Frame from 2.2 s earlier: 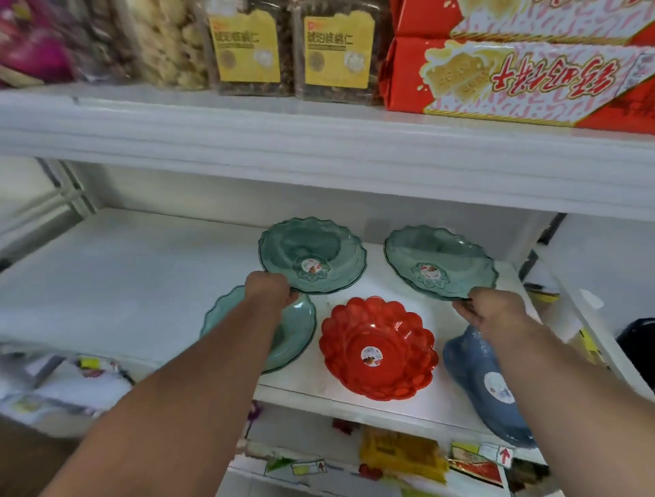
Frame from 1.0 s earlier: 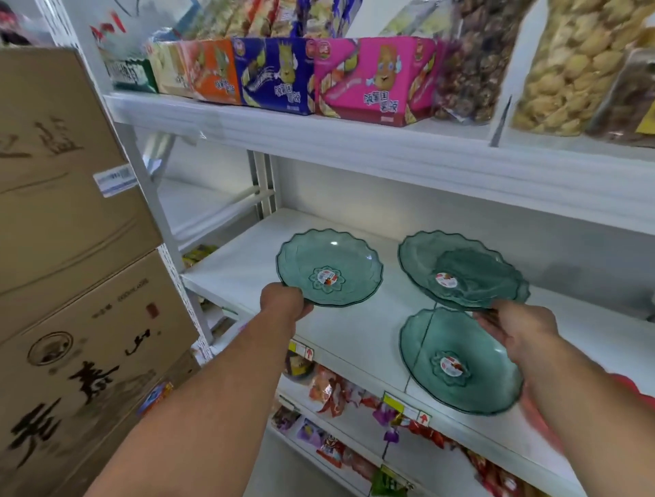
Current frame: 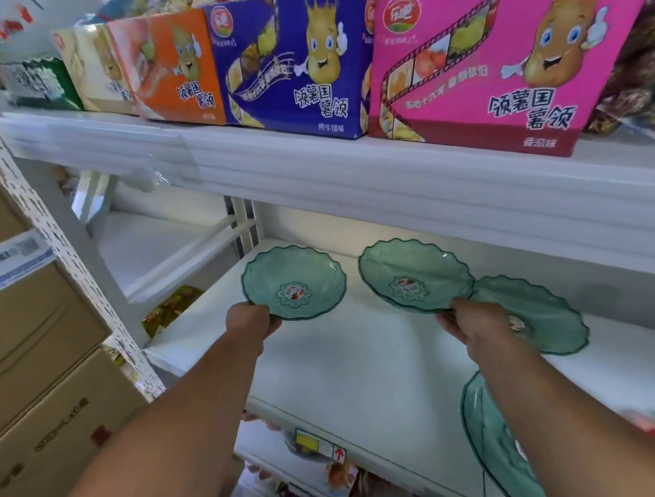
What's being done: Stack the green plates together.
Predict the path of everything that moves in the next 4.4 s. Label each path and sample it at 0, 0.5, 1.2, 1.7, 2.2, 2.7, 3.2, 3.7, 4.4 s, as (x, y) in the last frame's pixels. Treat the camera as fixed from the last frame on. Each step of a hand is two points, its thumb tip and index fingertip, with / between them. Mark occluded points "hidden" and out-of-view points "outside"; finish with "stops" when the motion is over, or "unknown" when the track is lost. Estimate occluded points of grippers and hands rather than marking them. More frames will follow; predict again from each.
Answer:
green translucent scalloped plate: (294, 282) (281, 271) (273, 269) (271, 265) stops
green translucent scalloped plate: (416, 275) (369, 265) (306, 251) (278, 252) (272, 259) stops
left hand: (266, 312)/(271, 305) (253, 297)/(257, 291) (254, 286)/(257, 283) (250, 281)/(251, 275) (248, 286)/(245, 276) (260, 289)/(255, 286) (389, 328)/(369, 306) (462, 388)/(434, 355) (501, 412)/(454, 384)
right hand: (448, 302)/(446, 304) (389, 291)/(388, 293) (320, 272)/(320, 272) (287, 273)/(290, 271) (284, 268)/(285, 269) (308, 275)/(319, 278) (426, 333)/(447, 311) (537, 381)/(560, 355) (589, 358)/(584, 356)

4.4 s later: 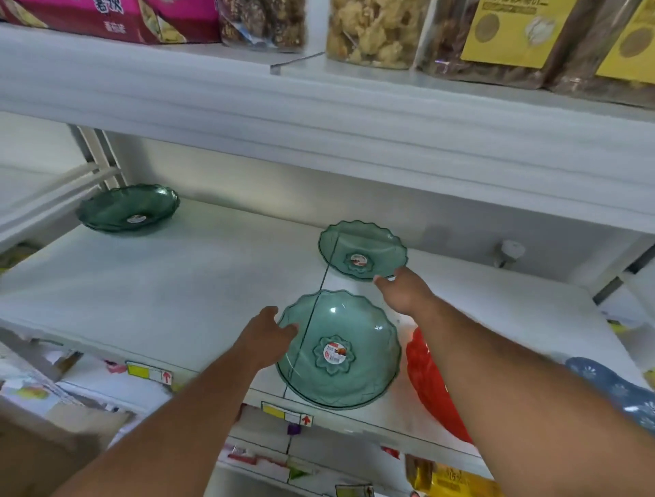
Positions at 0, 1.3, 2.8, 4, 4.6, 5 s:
green translucent scalloped plate: (338, 348) (319, 334) (214, 245) (209, 228) (222, 226) (226, 223)
green translucent scalloped plate: (362, 250) (372, 244) (333, 243) (249, 219) (231, 216) (229, 219)
left hand: (298, 322)/(274, 307) (268, 356)/(273, 349) (169, 269)/(175, 261) (176, 243)/(176, 239) (186, 233)/(195, 233) (174, 242)/(184, 234)
right hand: (376, 274)/(382, 275) (386, 270)/(386, 271) (338, 271)/(336, 274) (250, 237)/(246, 238) (232, 233)/(231, 235) (229, 235)/(230, 236)

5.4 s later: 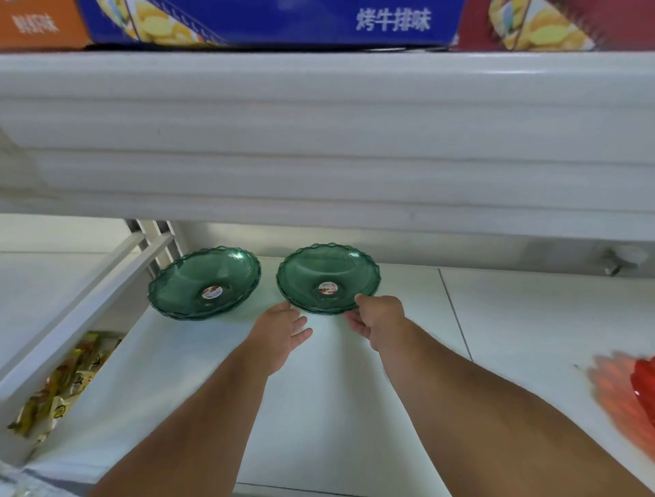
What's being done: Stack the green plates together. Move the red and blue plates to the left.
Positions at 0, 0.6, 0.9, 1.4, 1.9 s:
left hand: (297, 323)/(299, 307) (386, 358)/(354, 327) (443, 375)/(402, 340) (524, 426)/(473, 381) outside
right hand: (355, 299)/(355, 302) (412, 356)/(413, 322) (482, 379)/(471, 331) (631, 439)/(599, 376) outside

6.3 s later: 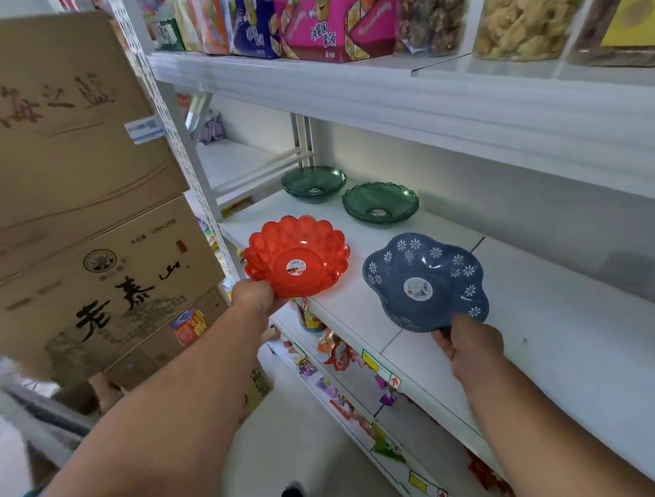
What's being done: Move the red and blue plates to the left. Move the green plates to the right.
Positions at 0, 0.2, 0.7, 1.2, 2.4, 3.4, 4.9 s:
red scalloped plate: (296, 256) (284, 242) (266, 221) (253, 213) (252, 209) (245, 202) (246, 193)
blue flower-patterned plate: (425, 282) (411, 278) (385, 270) (361, 262) (336, 261) stops
left hand: (271, 287)/(274, 279) (261, 274)/(263, 268) (250, 248)/(253, 242) (235, 235)/(239, 233) (238, 231)/(240, 229) (236, 207)/(239, 208) (279, 174)/(281, 176)
right hand: (449, 321)/(453, 317) (420, 308)/(419, 312) (384, 292)/(379, 293) (349, 282)/(346, 280) (315, 272)/(315, 270) (321, 275)/(324, 280) (369, 204)/(375, 214)

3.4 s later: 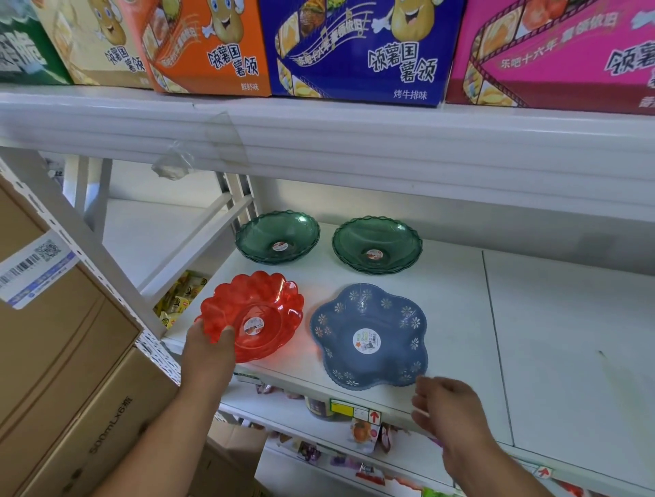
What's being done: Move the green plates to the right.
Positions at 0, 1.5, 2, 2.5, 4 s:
green translucent scalloped plate: (277, 238) (276, 238) (277, 238) (278, 239) (397, 248)
green translucent scalloped plate: (277, 235) (276, 236) (277, 236) (278, 236) (398, 244)
green translucent scalloped plate: (377, 246) (376, 247) (377, 248) (376, 247) (543, 275)
green translucent scalloped plate: (377, 243) (376, 244) (377, 245) (377, 245) (546, 270)
left hand: (230, 325)/(229, 321) (244, 242)/(241, 242) unknown
right hand: (417, 384)/(417, 386) (390, 255)/(394, 263) (386, 266)/(385, 263) (385, 267)/(383, 261) (573, 310)/(570, 303)

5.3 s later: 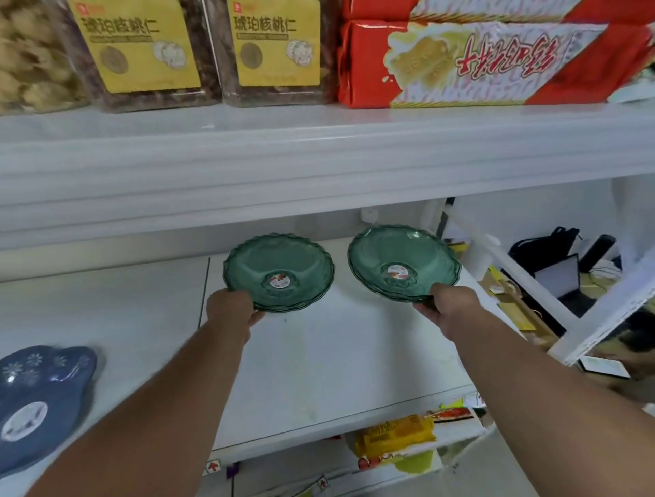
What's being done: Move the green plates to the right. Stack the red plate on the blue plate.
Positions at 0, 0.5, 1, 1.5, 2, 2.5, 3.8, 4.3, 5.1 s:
green translucent scalloped plate: (278, 274) (300, 273) (305, 271) (305, 273) (307, 264) stops
green translucent scalloped plate: (278, 270) (300, 269) (304, 267) (305, 270) (307, 261) stops
green translucent scalloped plate: (403, 265) (414, 263) (418, 257) (413, 257) (415, 254) (415, 254) hidden hidden hidden
green translucent scalloped plate: (403, 261) (414, 259) (418, 254) (413, 254) (415, 251) (415, 251) hidden hidden hidden
left hand: (251, 299)/(250, 290) (282, 294)/(281, 284) (297, 291)/(295, 284) (292, 283)/(293, 281) (290, 300)/(270, 289) (223, 358)/(204, 340) outside outside outside
right hand: (426, 292)/(426, 287) (437, 284)/(435, 280) (441, 276)/(439, 272) (436, 271)/(433, 270) (420, 285)/(426, 291) (289, 346)/(300, 317) outside/(19, 401) outside (32, 421)/(55, 402)

